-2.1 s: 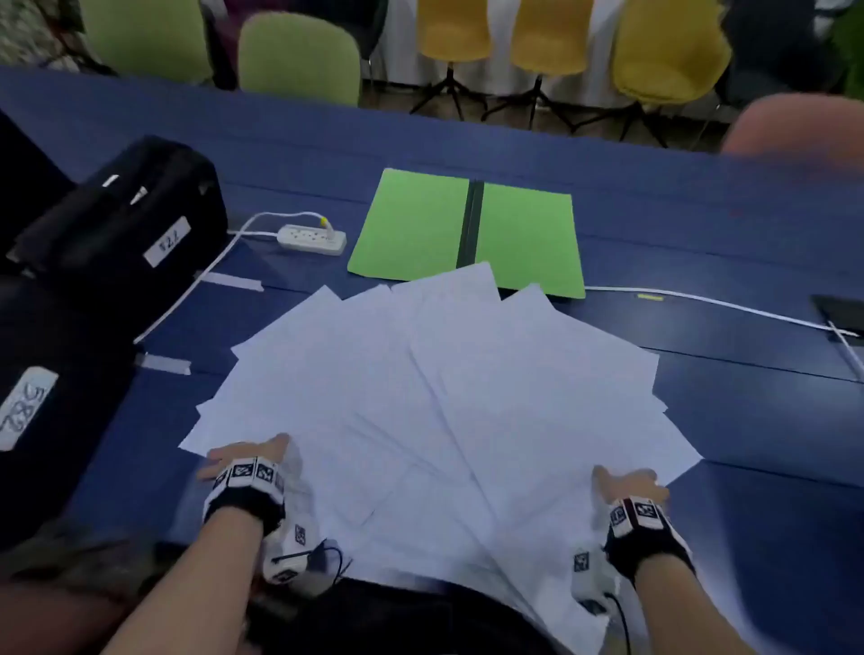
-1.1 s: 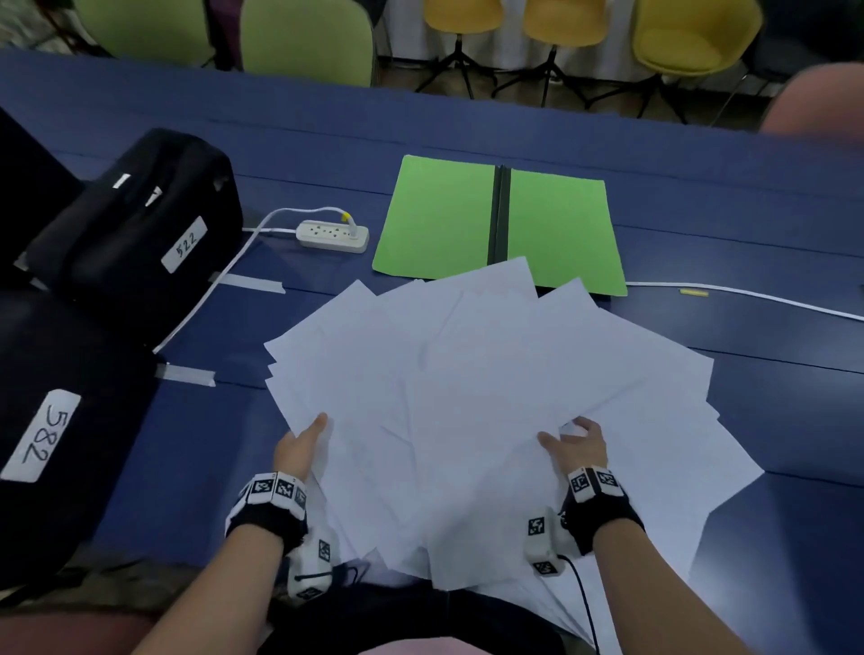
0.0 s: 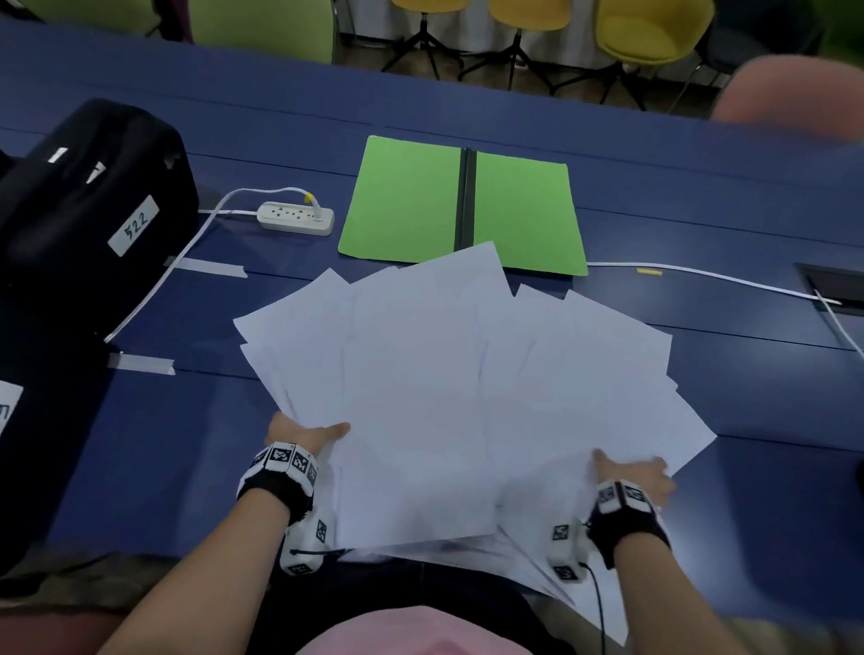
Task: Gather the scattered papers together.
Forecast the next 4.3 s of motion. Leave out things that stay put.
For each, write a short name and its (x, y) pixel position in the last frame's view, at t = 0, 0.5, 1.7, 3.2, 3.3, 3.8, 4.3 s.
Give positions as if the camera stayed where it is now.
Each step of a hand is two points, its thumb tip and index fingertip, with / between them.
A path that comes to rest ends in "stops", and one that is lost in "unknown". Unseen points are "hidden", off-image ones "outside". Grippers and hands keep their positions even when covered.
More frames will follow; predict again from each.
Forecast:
stack of white paper sheets: (456, 412) (457, 408) (512, 385) (459, 410) (458, 409) (461, 408) (446, 402)
left hand: (349, 425)/(284, 423) (327, 434)/(294, 426) (299, 434)/(293, 434) (364, 424)/(337, 420) (363, 426)/(333, 421) (336, 434)/(317, 432) (328, 438)/(311, 432)
right hand: (592, 455)/(641, 470) (594, 456)/(639, 470) (718, 434)/(725, 427) (495, 410)/(500, 424) (536, 400)/(538, 413) (598, 460)/(619, 455) (550, 434)/(558, 435)

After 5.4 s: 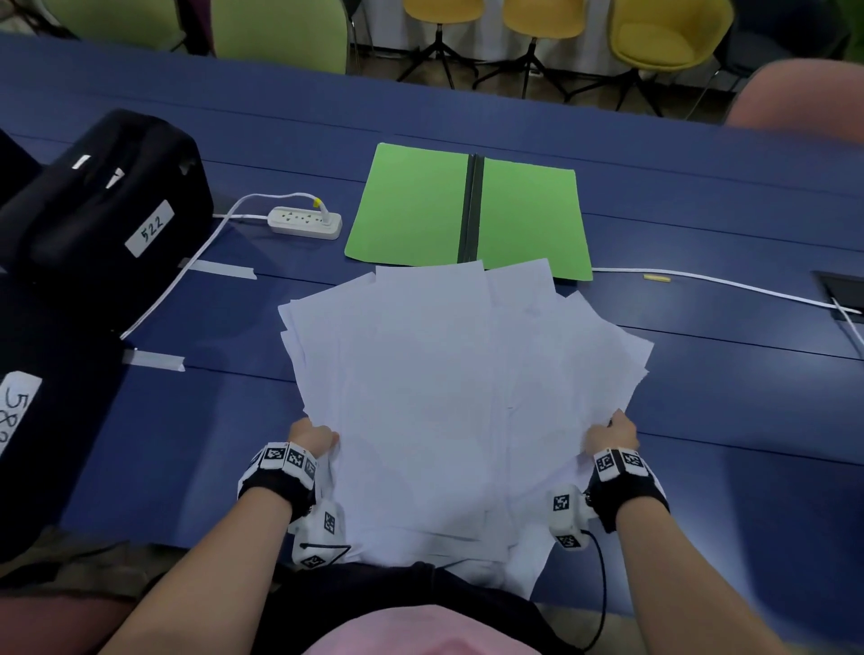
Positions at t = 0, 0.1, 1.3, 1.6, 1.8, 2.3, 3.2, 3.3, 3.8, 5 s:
stack of white paper sheets: (448, 409) (449, 410) (451, 405) (449, 404) (452, 408) (457, 394) (428, 415) (427, 412) (423, 405) (431, 420)
left hand: (330, 432)/(314, 430) (333, 436)/(316, 432) (322, 438)/(309, 439) (315, 433)/(308, 434) (299, 434)/(289, 434) (272, 432)/(256, 424) (328, 397)/(330, 408) (321, 383)/(336, 397) (331, 396)/(330, 414) (344, 422)/(334, 418)
right hand: (606, 437)/(609, 433) (594, 428)/(599, 431) (566, 446)/(582, 444) (559, 436)/(572, 430) (564, 432)/(582, 433) (630, 429)/(625, 417) (503, 435)/(514, 430) (518, 419)/(526, 412) (523, 430)/(524, 403) (532, 434)/(521, 437)

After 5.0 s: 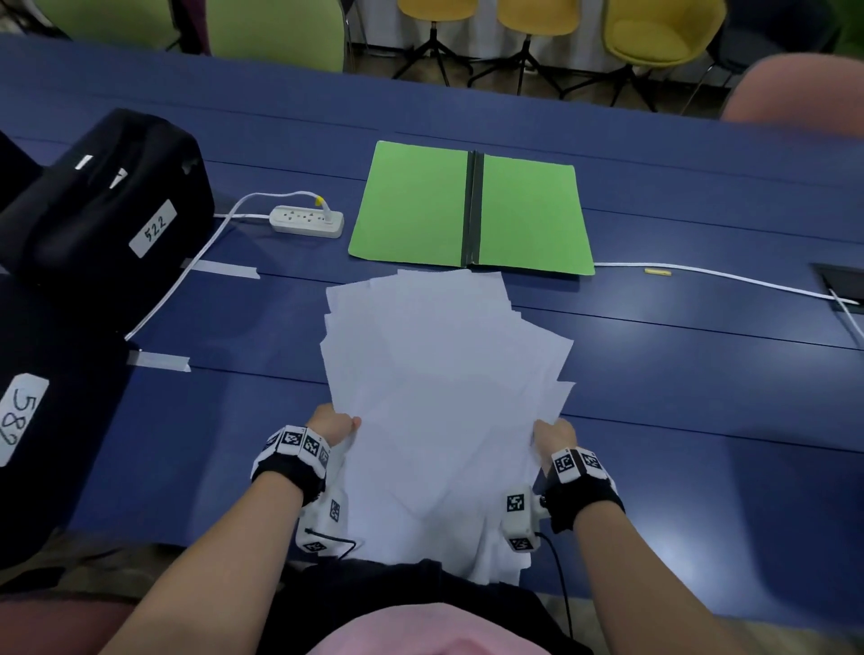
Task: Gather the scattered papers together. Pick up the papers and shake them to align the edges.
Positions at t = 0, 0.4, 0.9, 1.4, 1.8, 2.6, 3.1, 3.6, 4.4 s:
stack of white paper sheets: (439, 416) (440, 410) (444, 391) (462, 297) (481, 232) (502, 186) (502, 242) (477, 259) (469, 278)
left hand: (352, 420)/(342, 416) (364, 418)/(346, 416) (368, 432)/(360, 430) (386, 353)/(366, 364) (402, 292)/(378, 294) (408, 283)/(388, 262) (429, 310)/(413, 292) (415, 321)/(369, 324) (402, 329)/(374, 328)
right hand: (539, 428)/(528, 431) (499, 422)/(508, 420) (502, 428)/(515, 414) (529, 359)/(543, 344) (527, 318)/(547, 305) (561, 285)/(564, 299) (550, 318)/(564, 323) (540, 329)/(549, 319) (538, 330)/(553, 314)

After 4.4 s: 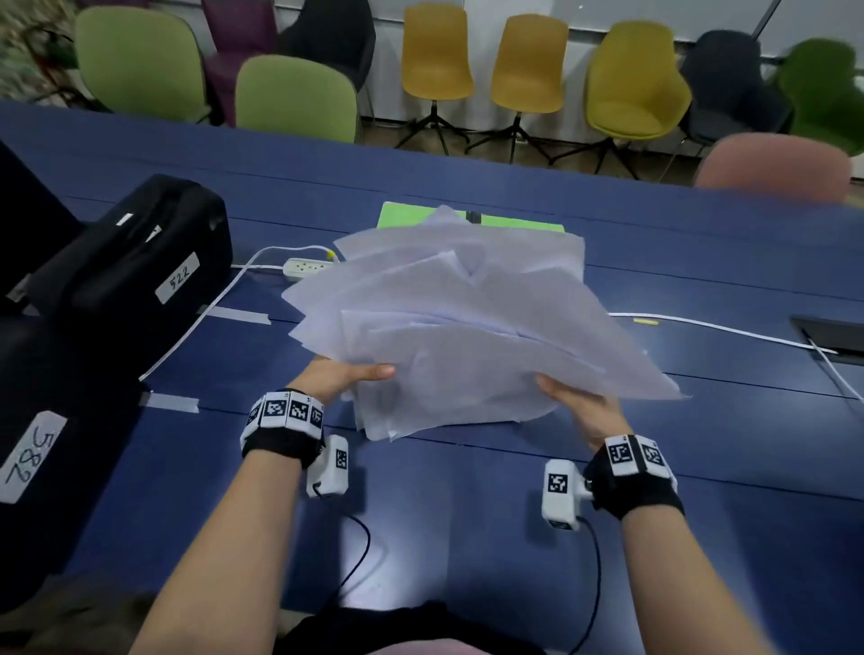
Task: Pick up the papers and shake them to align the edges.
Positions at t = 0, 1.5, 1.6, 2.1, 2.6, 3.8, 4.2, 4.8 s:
stack of white paper sheets: (470, 324) (470, 276) (482, 269) (459, 317) (461, 309) (477, 279) (454, 320) (455, 323)
left hand: (408, 371)/(382, 370) (426, 339)/(407, 309) (418, 337)/(406, 302) (352, 321)/(362, 327) (348, 321)/(356, 298) (425, 355)/(410, 317) (412, 360)/(390, 322) (407, 363)/(401, 335)
right hand: (534, 372)/(547, 358) (538, 346)/(551, 334) (547, 341)/(556, 340) (531, 367)/(544, 350) (523, 366)/(541, 340) (546, 344)/(554, 343) (586, 315)/(582, 311) (532, 291)/(537, 270)

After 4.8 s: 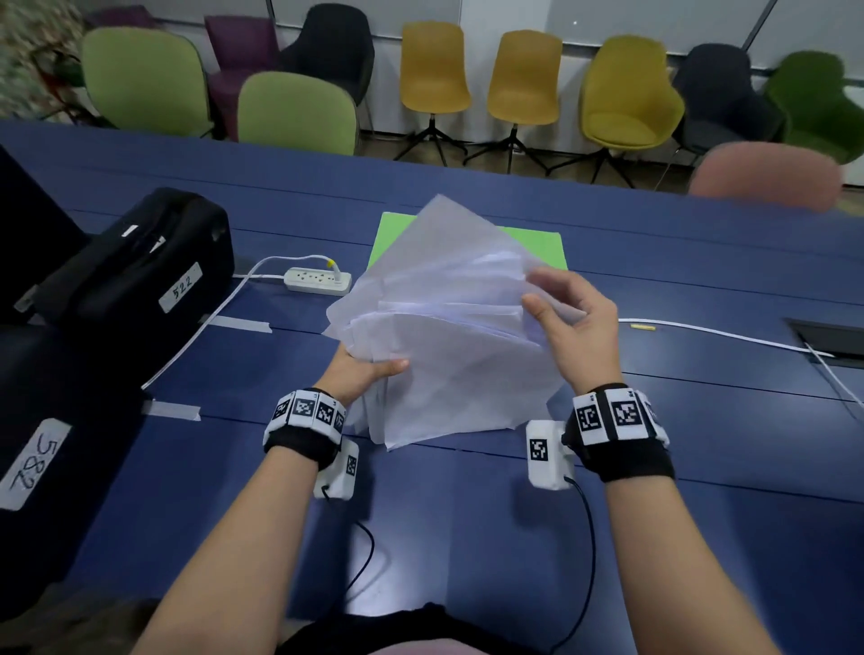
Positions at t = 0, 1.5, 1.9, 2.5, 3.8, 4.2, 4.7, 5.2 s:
stack of white paper sheets: (452, 328) (477, 336) (474, 341) (466, 356) (476, 363) stops
left hand: (406, 368)/(399, 340) (404, 337)/(399, 324) (399, 338)/(395, 320) (414, 384)/(408, 343) (403, 277)/(400, 283) (428, 283)/(417, 287) (447, 275)/(425, 310) (425, 273)/(421, 307)
right hand: (527, 295)/(531, 275) (530, 428)/(540, 383) (524, 390)/(536, 362) (526, 395)/(532, 363) (530, 365)/(534, 349) (547, 337)/(549, 335) (541, 327)/(540, 325) (520, 362)/(537, 327)

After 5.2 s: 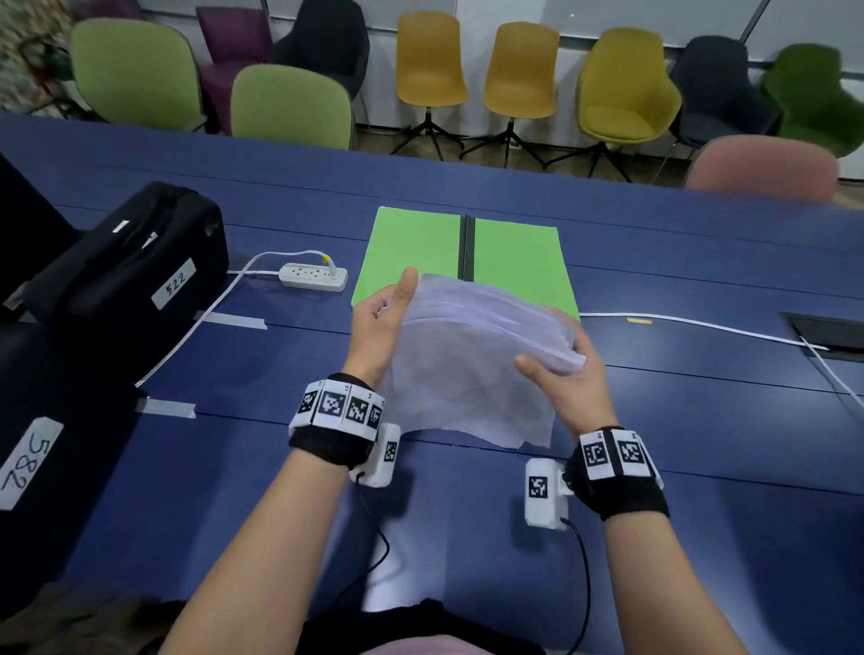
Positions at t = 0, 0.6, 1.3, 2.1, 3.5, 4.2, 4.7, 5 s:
stack of white paper sheets: (475, 358) (459, 395) (428, 441) (414, 446) (417, 450) (467, 362) (474, 325) (467, 380)
left hand: (420, 267)/(417, 302) (434, 333)/(426, 340) (348, 421)/(339, 430) (321, 473)/(321, 471) (324, 472)/(320, 465) (383, 389)/(374, 367) (392, 361)/(383, 347) (388, 364)/(376, 352)
right hand: (516, 357)/(534, 321) (498, 342)/(518, 344) (514, 463)/(521, 472) (496, 523)/(536, 459) (524, 432)/(534, 431) (527, 396)/(543, 381) (539, 364)/(543, 360) (528, 406)/(544, 384)

